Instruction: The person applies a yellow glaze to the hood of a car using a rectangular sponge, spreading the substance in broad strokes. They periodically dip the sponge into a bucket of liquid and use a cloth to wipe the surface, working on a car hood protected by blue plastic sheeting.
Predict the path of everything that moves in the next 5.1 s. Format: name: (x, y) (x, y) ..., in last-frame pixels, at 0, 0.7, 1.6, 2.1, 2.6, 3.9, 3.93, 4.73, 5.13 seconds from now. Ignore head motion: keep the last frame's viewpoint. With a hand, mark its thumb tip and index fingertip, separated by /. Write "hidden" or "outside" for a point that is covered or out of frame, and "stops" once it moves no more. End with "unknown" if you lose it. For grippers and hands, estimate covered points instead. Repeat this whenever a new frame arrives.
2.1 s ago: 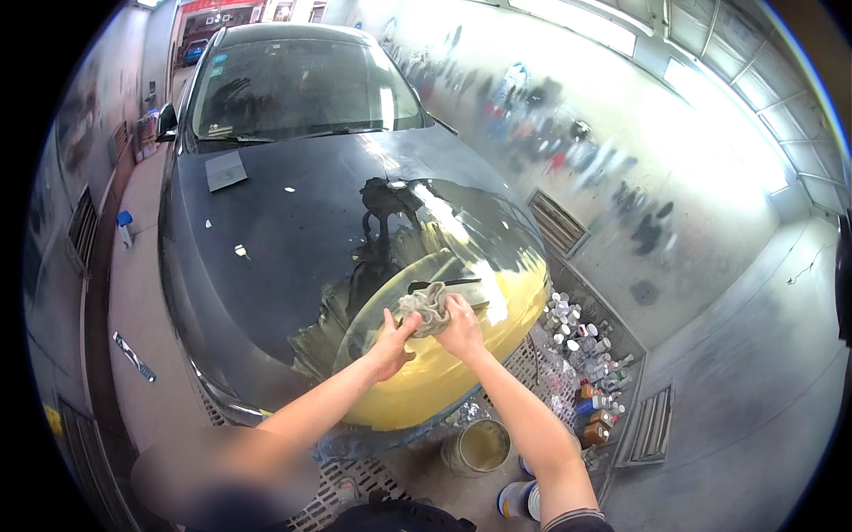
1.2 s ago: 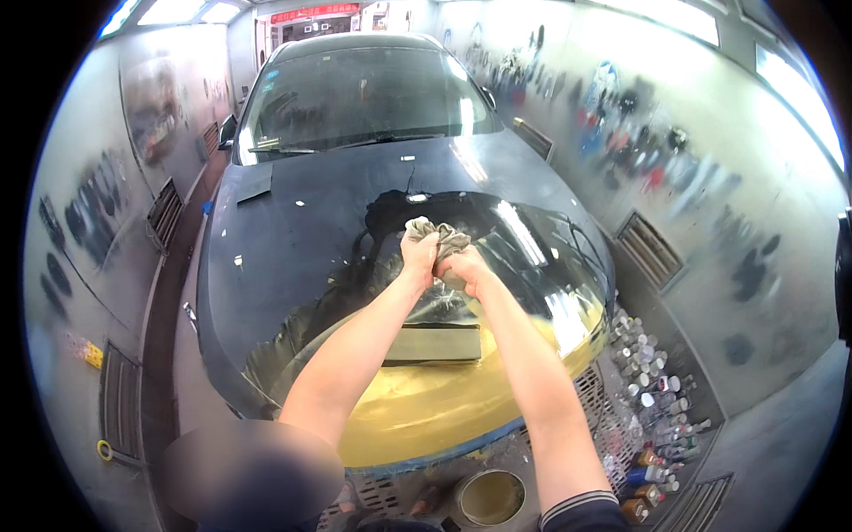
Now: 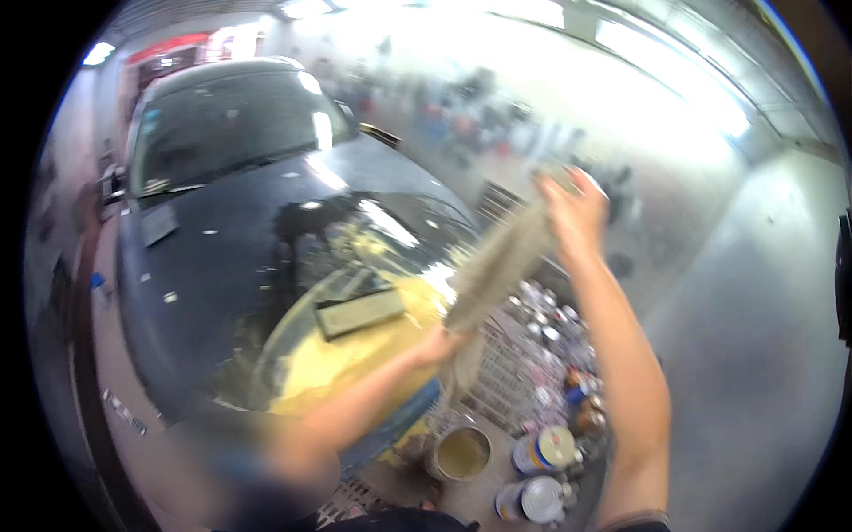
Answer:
grey-beige cloth rag: (498, 266) (507, 423) (503, 436) (516, 406) (514, 411) (529, 412) (529, 413) (473, 451) (502, 486)
left hand: (475, 338)/(475, 328) (549, 395)/(540, 397) (479, 436)/(485, 448) (514, 395)/(508, 389) (513, 392)/(500, 391) (520, 435)/(521, 434) (520, 434)/(520, 433) (459, 474)/(478, 476) (492, 489)/(503, 472)
right hand: (543, 181)/(551, 171) (475, 439)/(471, 425) (512, 445)/(513, 427) (515, 420)/(516, 406) (524, 414)/(514, 408) (507, 399)/(509, 399) (507, 400)/(508, 399) (472, 447)/(473, 442) (500, 501)/(507, 475)

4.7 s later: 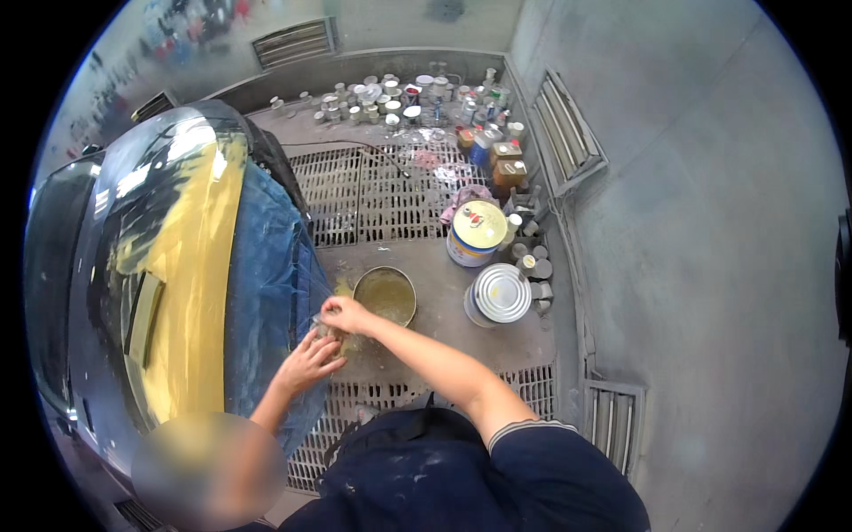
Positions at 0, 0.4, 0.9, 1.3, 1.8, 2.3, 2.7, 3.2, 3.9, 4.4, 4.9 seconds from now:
grey-beige cloth rag: (326, 331) (393, 340) (455, 328) (496, 290) (484, 301) (485, 299) (482, 301) (477, 305) (482, 284) (440, 318) (255, 359)
left hand: (327, 369)/(345, 358) (381, 354)/(377, 329) (356, 416)/(349, 402) (367, 483)/(367, 481) (387, 441)/(389, 439) (385, 438)/(386, 437) (386, 437)/(388, 435) (385, 441)/(385, 435) (385, 410)/(388, 408) (374, 404)/(374, 398) (291, 383)/(252, 348)
right hand: (327, 324)/(325, 317) (406, 356)/(396, 319) (465, 344)/(469, 324) (476, 305)/(498, 279) (484, 320)/(478, 296) (483, 316)/(489, 292) (483, 324)/(488, 291) (482, 317)/(489, 303) (483, 295)/(488, 284) (448, 329)/(452, 320) (289, 414)/(274, 377)

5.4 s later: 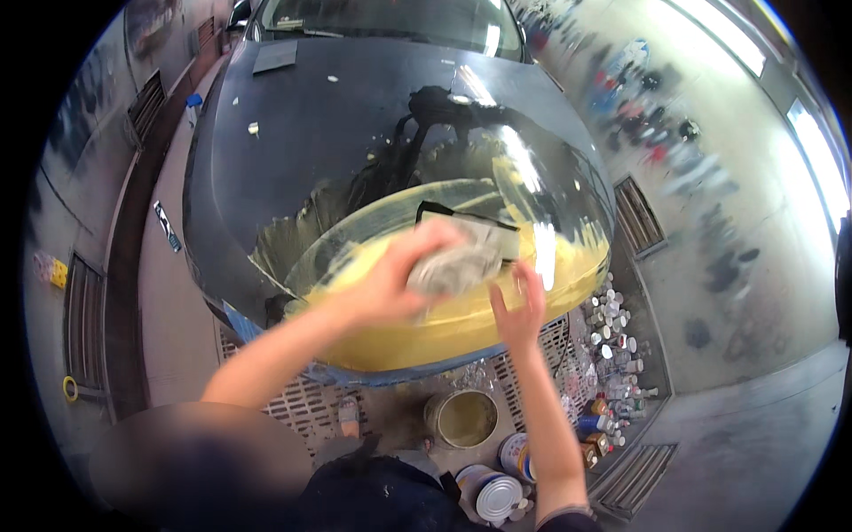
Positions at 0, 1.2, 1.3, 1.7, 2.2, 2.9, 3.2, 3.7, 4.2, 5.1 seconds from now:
grey-beige cloth rag: (454, 263) (513, 212) (503, 209) (517, 213) (513, 212) (498, 226) (407, 224) (412, 224) stops
rectangular olive and black sanding sponge block: (479, 230) (584, 286) (565, 283) (582, 295) (526, 308) (441, 333) (519, 332) (469, 335) (357, 318) (334, 294)
left hand: (448, 300)/(467, 250) (516, 223)/(521, 215) (510, 220)/(514, 211) (518, 221)/(524, 211) (515, 216)/(521, 208) (501, 236)/(514, 218) (382, 242)/(413, 220) (393, 241)/(421, 219) (401, 241)/(426, 218) (403, 245)/(429, 222)
right hand: (490, 290)/(517, 266) (580, 277)/(600, 286) (554, 279)/(578, 282) (578, 288)/(594, 294) (500, 315)/(538, 307) (408, 335)/(454, 330) (517, 324)/(540, 335) (464, 321)/(496, 334) (345, 306)/(382, 324) (310, 280)/(348, 290)

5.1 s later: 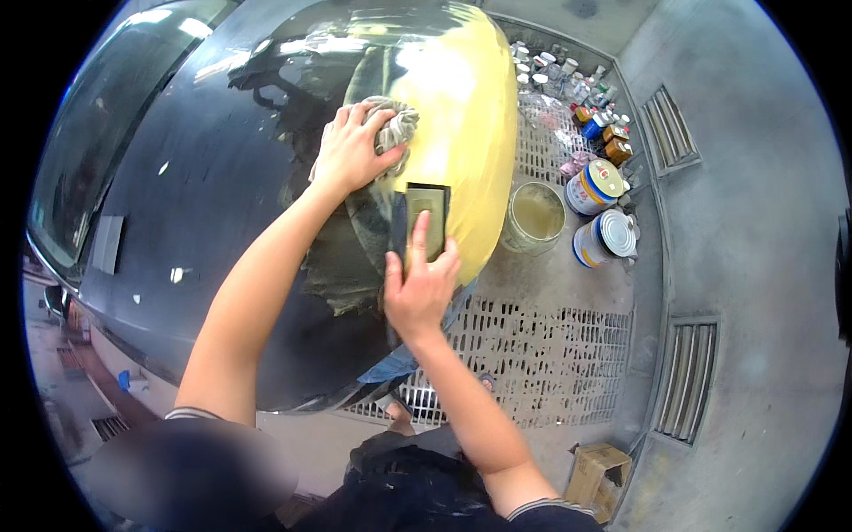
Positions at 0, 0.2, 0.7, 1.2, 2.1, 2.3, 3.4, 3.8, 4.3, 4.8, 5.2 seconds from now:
grey-beige cloth rag: (386, 129) (395, 125) (397, 125) (398, 124) (390, 126) (385, 128) (382, 130) (384, 128) (403, 127) stops
rectangular olive and black sanding sponge block: (422, 233) (503, 203) (503, 209) (509, 205) (483, 219) (468, 228) (465, 254) (450, 221) (459, 200) (482, 234) (483, 221)
left hand: (398, 147)/(390, 111) (406, 143)/(397, 107) (406, 142)/(399, 108) (407, 140)/(402, 106) (395, 138)/(391, 107) (390, 138)/(385, 108) (389, 146)/(385, 113) (401, 173)/(389, 151) (413, 154)/(424, 104) (410, 155)/(425, 121) (399, 145)/(417, 96)
right hand: (391, 256)/(425, 215) (501, 191)/(526, 184) (497, 198)/(525, 184) (507, 193)/(532, 182) (466, 218)/(500, 197) (444, 233)/(481, 207) (440, 276)/(468, 241) (429, 245)/(459, 206) (440, 220)/(465, 183) (459, 255)/(490, 220) (463, 241)/(487, 204)

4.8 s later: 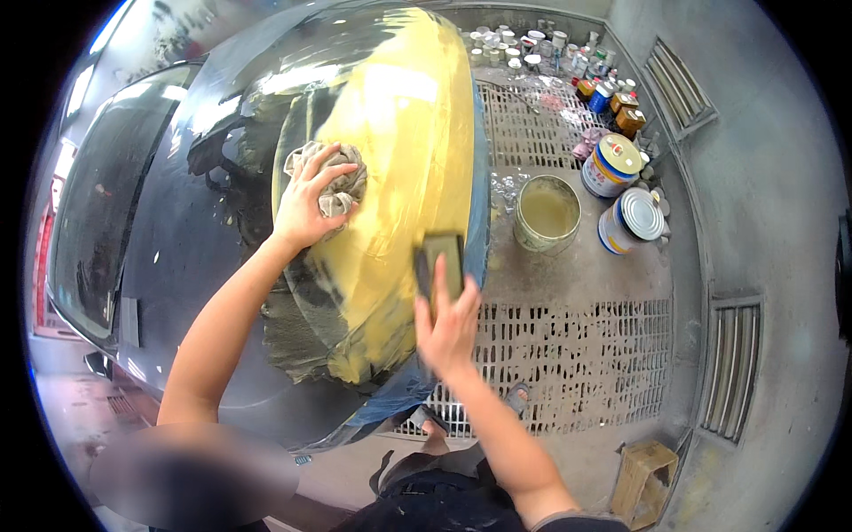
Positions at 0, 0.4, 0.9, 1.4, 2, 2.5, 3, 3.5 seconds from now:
grey-beige cloth rag: (333, 178) (329, 175) (325, 181) (361, 140) hidden hidden hidden (366, 130)
rectangular olive and black sanding sponge block: (439, 275) (443, 257) (461, 177) (549, 204) (544, 229) (538, 247) (538, 236) (549, 193)
left hand: (347, 205)/(352, 166) (335, 199)/(332, 145) (337, 212)/(338, 162) (361, 171)/(353, 134) (316, 161)/(286, 148) (330, 125)/(296, 118) (335, 125)/(299, 116) (377, 138)/(351, 111)
right hand: (419, 300)/(442, 259) (426, 283)/(442, 238) (447, 193)/(459, 157) (560, 188)/(536, 195) (535, 225)/(541, 224) (542, 234)/(530, 239) (539, 219)/(526, 227) (558, 180)/(538, 187)

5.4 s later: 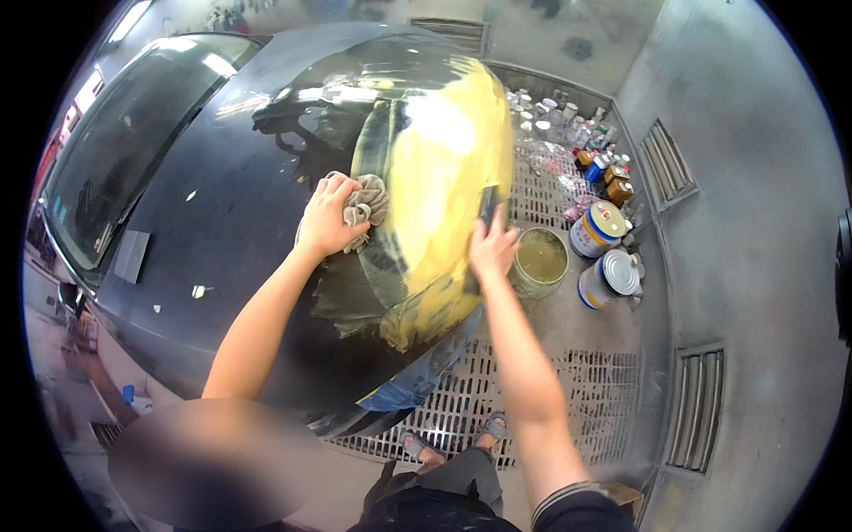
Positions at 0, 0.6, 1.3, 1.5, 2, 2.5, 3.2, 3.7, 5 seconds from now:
rectangular olive and black sanding sponge block: (486, 229) (422, 281) (490, 224) (454, 248) (483, 217) (501, 215) (450, 244) (447, 242) (457, 214)
left hand: (361, 223)/(357, 191) (350, 219)/(349, 188) (364, 222)/(360, 187) (356, 226)/(351, 193) (351, 224)/(351, 190) (352, 220)/(351, 190) (343, 223)/(342, 193) (347, 221)/(346, 192) (364, 220)/(363, 184)
right hand: (478, 225)/(503, 209) (403, 303)/(428, 265) (482, 222)/(504, 201) (445, 263)/(465, 229) (469, 220)/(490, 194) (495, 208)/(514, 192) (434, 265)/(453, 228) (433, 268)/(449, 229) (451, 239)/(454, 201)

